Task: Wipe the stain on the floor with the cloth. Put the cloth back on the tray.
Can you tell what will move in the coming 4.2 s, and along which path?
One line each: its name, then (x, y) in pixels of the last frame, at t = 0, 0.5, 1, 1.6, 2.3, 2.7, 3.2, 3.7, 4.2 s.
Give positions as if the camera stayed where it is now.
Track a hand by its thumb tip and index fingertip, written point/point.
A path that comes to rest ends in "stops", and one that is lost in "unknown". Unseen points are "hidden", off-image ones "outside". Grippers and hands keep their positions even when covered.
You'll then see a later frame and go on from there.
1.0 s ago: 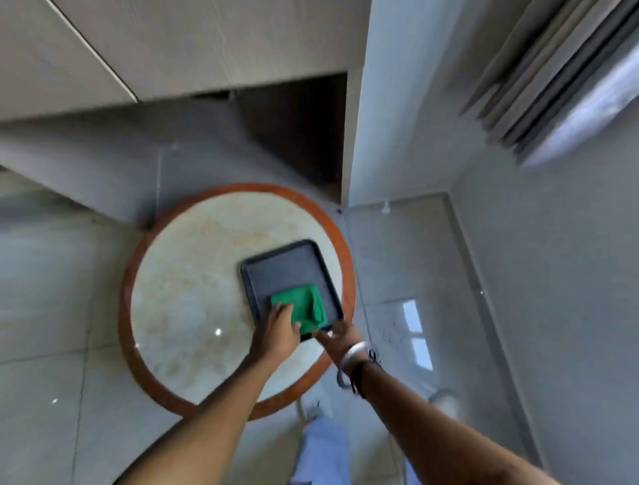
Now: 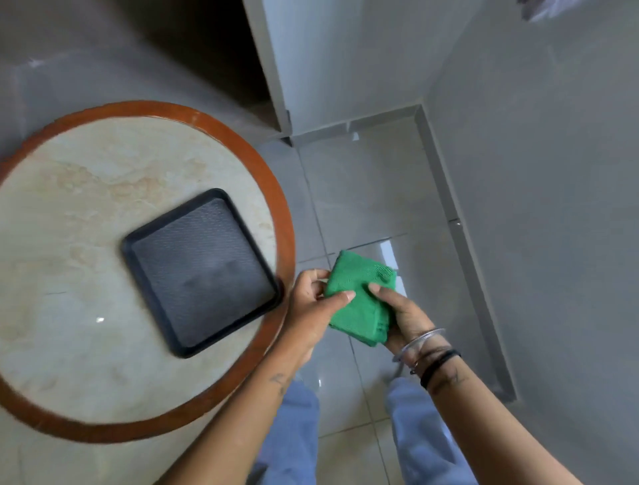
green cloth: (360, 297) (382, 276) (365, 297) (366, 305) (378, 260) (371, 282) (388, 268) (393, 299) (395, 305)
left hand: (353, 300)/(336, 281) (347, 311)/(329, 282) (339, 309)/(323, 268) (337, 310)/(322, 270) (337, 310)/(320, 270) (338, 313)/(319, 272) (338, 311)/(320, 269) (338, 314)/(331, 288) (375, 307)/(377, 307)
right hand: (367, 291)/(350, 286) (383, 290)/(381, 281) (350, 322)/(360, 297) (364, 331)/(365, 305) (349, 274)/(368, 257) (362, 288)/(369, 271) (369, 280)/(384, 264) (391, 311)/(393, 302) (424, 312)/(396, 291)

